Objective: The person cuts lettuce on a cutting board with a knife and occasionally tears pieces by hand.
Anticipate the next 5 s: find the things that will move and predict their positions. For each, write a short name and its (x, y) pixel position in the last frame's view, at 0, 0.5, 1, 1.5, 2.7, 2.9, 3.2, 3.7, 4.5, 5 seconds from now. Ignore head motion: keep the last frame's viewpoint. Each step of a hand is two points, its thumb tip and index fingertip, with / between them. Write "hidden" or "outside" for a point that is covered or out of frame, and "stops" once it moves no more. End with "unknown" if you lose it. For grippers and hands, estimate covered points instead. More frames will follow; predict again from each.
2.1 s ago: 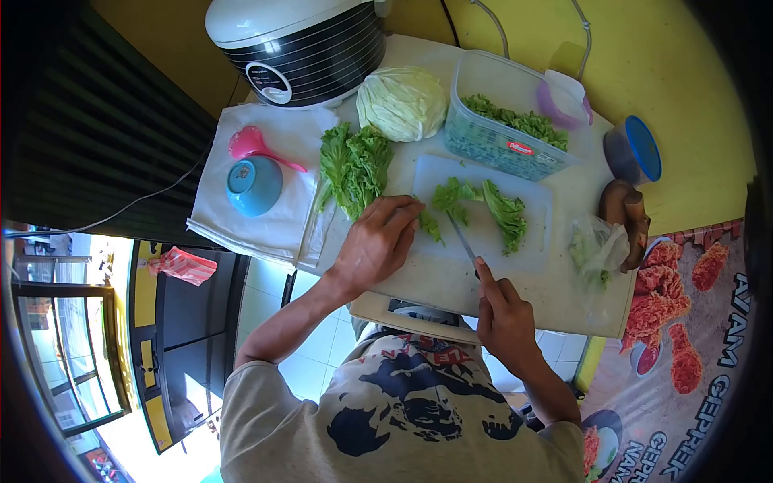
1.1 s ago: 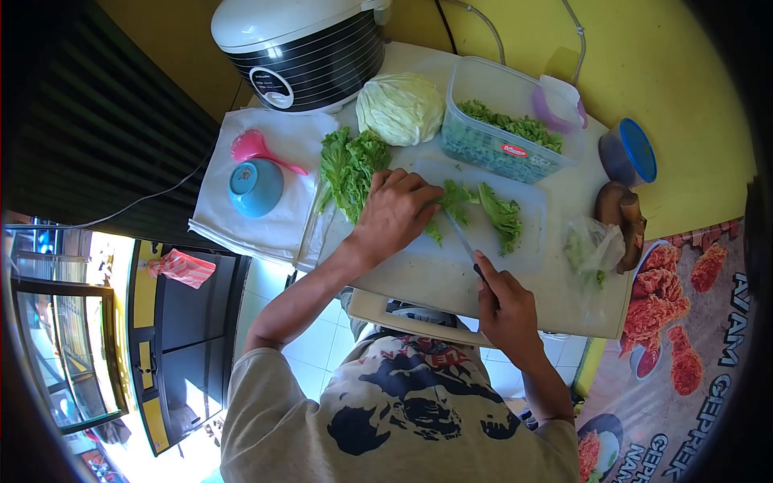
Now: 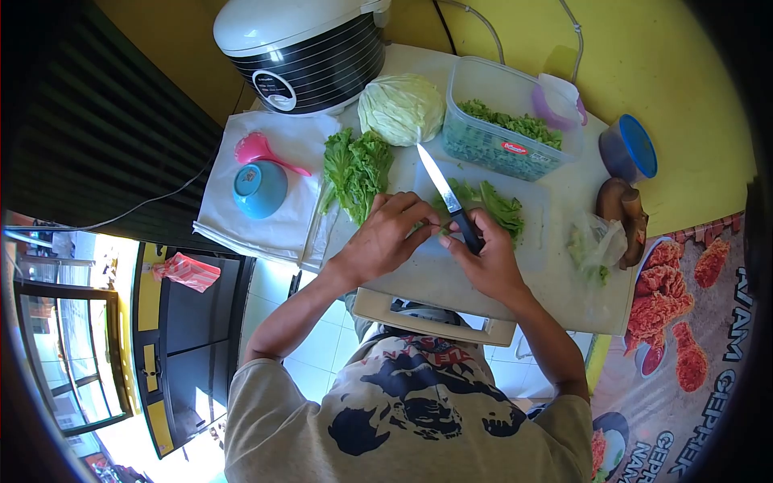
black-handled kitchen knife: (451, 200) (446, 190) (459, 244) (462, 248) (467, 237) (458, 248) (456, 246) (448, 243) (458, 247) (456, 247)
small lettuce leaf piece: (438, 228) (433, 219) (429, 219) (433, 223) (434, 224) (429, 222) stops
left hand: (429, 233)/(430, 224) (424, 221)/(419, 214) (414, 240)/(426, 221) (406, 244)/(431, 222) (413, 234)/(428, 215) (416, 236)/(425, 220) (413, 242)/(424, 229) (411, 243)/(424, 229) (422, 246)/(422, 212) (419, 251)/(423, 230)
right hand: (447, 239)/(457, 226) (451, 219)/(457, 205) (479, 280)/(469, 246) (484, 285)/(472, 250) (485, 274)/(477, 238) (479, 285)/(470, 248) (478, 288)/(469, 251) (472, 283)/(459, 246) (476, 288)/(470, 251) (475, 289)/(469, 250)

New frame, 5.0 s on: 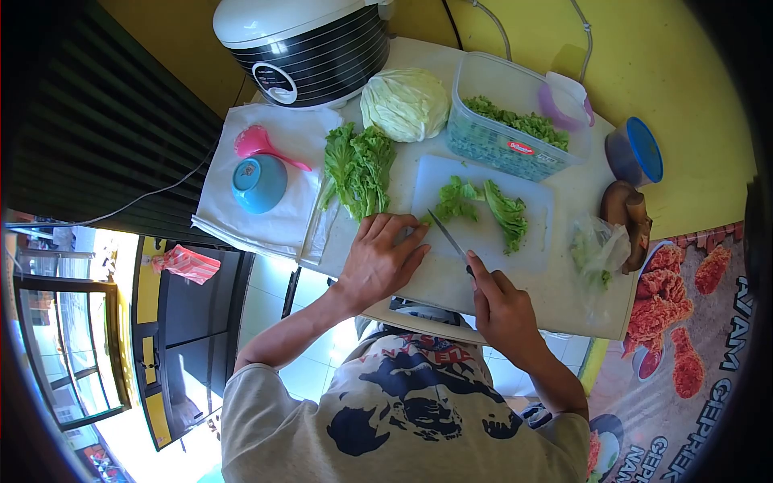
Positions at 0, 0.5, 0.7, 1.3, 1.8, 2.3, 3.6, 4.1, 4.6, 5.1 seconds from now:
black-handled kitchen knife: (458, 248) (451, 253) (446, 245) (472, 247) (490, 242) (493, 241) (505, 241) (482, 248) (492, 242) (481, 243)
ruffled lettuce leaf cluster: (457, 197) (457, 197) (457, 197) (457, 197) (457, 197) (458, 194) (461, 197) (439, 210) (444, 209) (446, 211)
left hand: (420, 250)/(425, 229) (416, 251)/(423, 228) (413, 249)/(423, 229) (414, 234)/(420, 223) (433, 226)/(436, 209) (455, 236)/(465, 223) (443, 200)/(440, 187) (423, 218)/(425, 197) (426, 233)/(448, 215) (420, 232)/(449, 214)
right hand: (475, 290)/(471, 251) (468, 296)/(461, 256) (466, 288)/(457, 249) (488, 289)/(482, 251) (503, 280)/(500, 248) (505, 278)/(502, 246) (512, 274)/(514, 242) (496, 281)/(494, 249) stops

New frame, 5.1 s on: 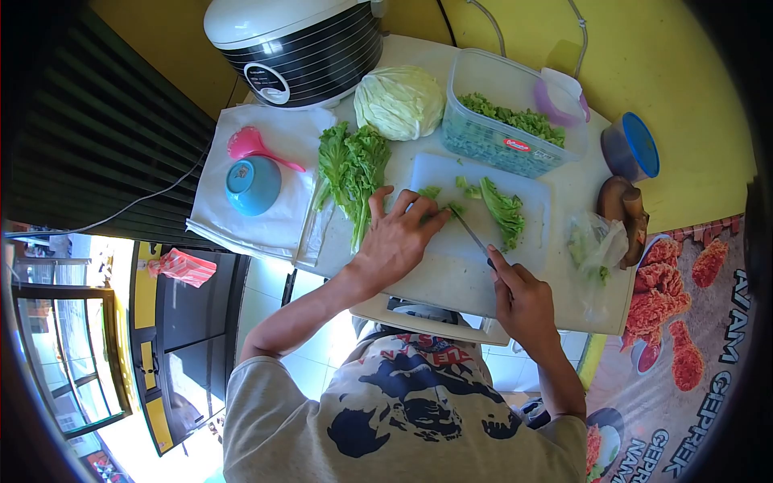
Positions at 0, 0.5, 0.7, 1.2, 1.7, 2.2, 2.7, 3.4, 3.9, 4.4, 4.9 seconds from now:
black-handled kitchen knife: (478, 242) (479, 236) (469, 226) (472, 241) (470, 248) (463, 238) (471, 238) (465, 249) (461, 244) (456, 239) (479, 234)
left hand: (417, 231)/(445, 213) (413, 232)/(444, 213) (413, 234)/(445, 213) (422, 240)/(438, 218) (421, 242)/(439, 220) (423, 242)/(435, 222) (421, 245)/(438, 220) (423, 250)/(432, 222) (420, 254)/(432, 228) (418, 252)/(430, 228) (427, 258)/(431, 230)
right hand: (498, 278)/(490, 246) (497, 269)/(488, 236) (491, 262)/(481, 229) (488, 281)/(484, 245) (486, 287)/(481, 251) (478, 282)/(474, 244) (483, 280)/(481, 242) (483, 290)/(477, 253) unknown

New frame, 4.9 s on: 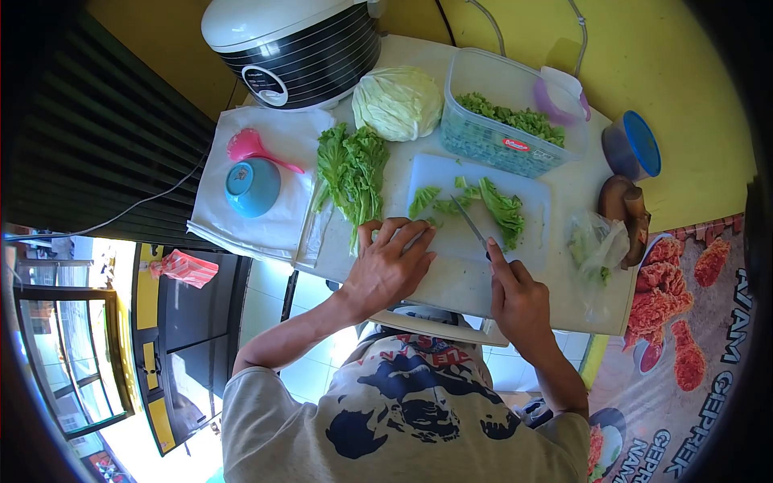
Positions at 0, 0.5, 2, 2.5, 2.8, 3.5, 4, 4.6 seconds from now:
black-handled kitchen knife: (478, 234) (482, 240) (493, 245) (506, 238) stops
left hand: (426, 259)/(430, 231) (444, 228)/(443, 194) (489, 182)/(499, 168) (468, 204)/(473, 195) (470, 191)/(482, 184) (486, 98)/(496, 89) (433, 206)/(435, 183) (431, 194)/(440, 182)
right hand: (495, 277)/(492, 240) (498, 278)/(494, 245) (505, 280)/(504, 248) (513, 274)/(516, 242) stops

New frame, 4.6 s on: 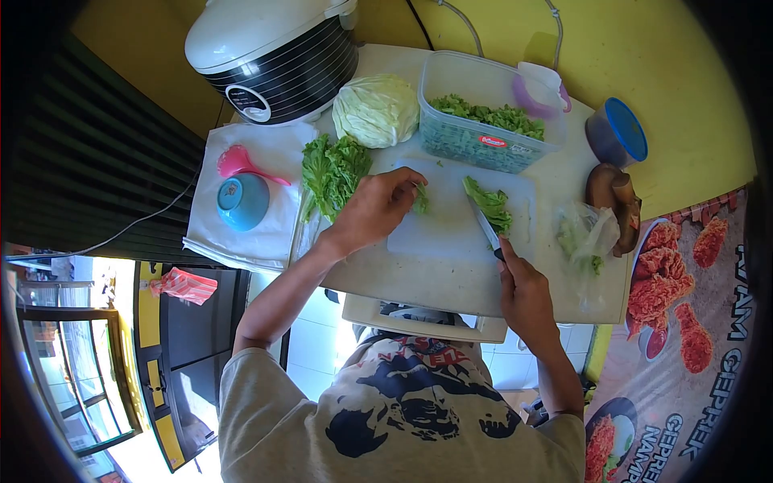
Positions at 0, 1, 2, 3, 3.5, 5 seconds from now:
black-handled kitchen knife: (493, 237) (491, 237) (480, 238) (468, 240) (462, 242) (454, 243)
flat lettuce leaf scrap: (419, 198) (406, 190) (439, 208) (434, 206) (435, 206) (427, 211)
left hand: (413, 196)/(421, 185) (450, 110)/(458, 96) (439, 215)/(446, 185) (411, 233)/(432, 214) (410, 239)/(431, 214) (403, 246)/(423, 222)
right hand: (501, 269)/(502, 236) (501, 270)/(502, 238) (493, 273)/(491, 242) (481, 275)/(477, 241) (475, 279)/(473, 244) (469, 282)/(463, 246)

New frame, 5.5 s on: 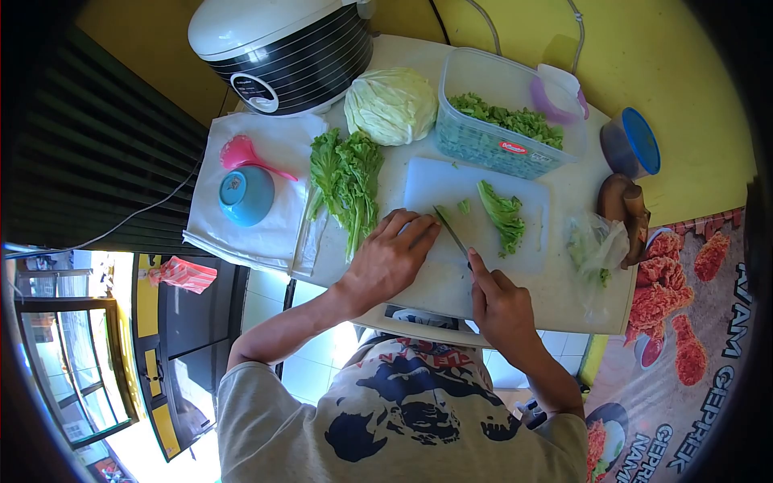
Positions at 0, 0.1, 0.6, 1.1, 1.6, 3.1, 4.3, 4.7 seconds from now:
black-handled kitchen knife: (461, 246) (456, 238) (470, 240) (461, 254) (456, 248) (466, 255) (489, 243) (490, 241)
left hand: (416, 251)/(436, 226) (416, 251)/(435, 226) (422, 250)/(437, 218) (420, 260)/(430, 231) (422, 260)/(429, 232) (421, 235)/(431, 211) (468, 106)/(478, 93) (455, 194)/(469, 176)
right hand: (475, 285)/(471, 250) (469, 281)/(466, 245) (480, 275)/(478, 241) (476, 292)/(471, 257) (476, 286)/(467, 251) (480, 290)/(477, 257) (496, 274)/(499, 243) (497, 276)/(500, 244)

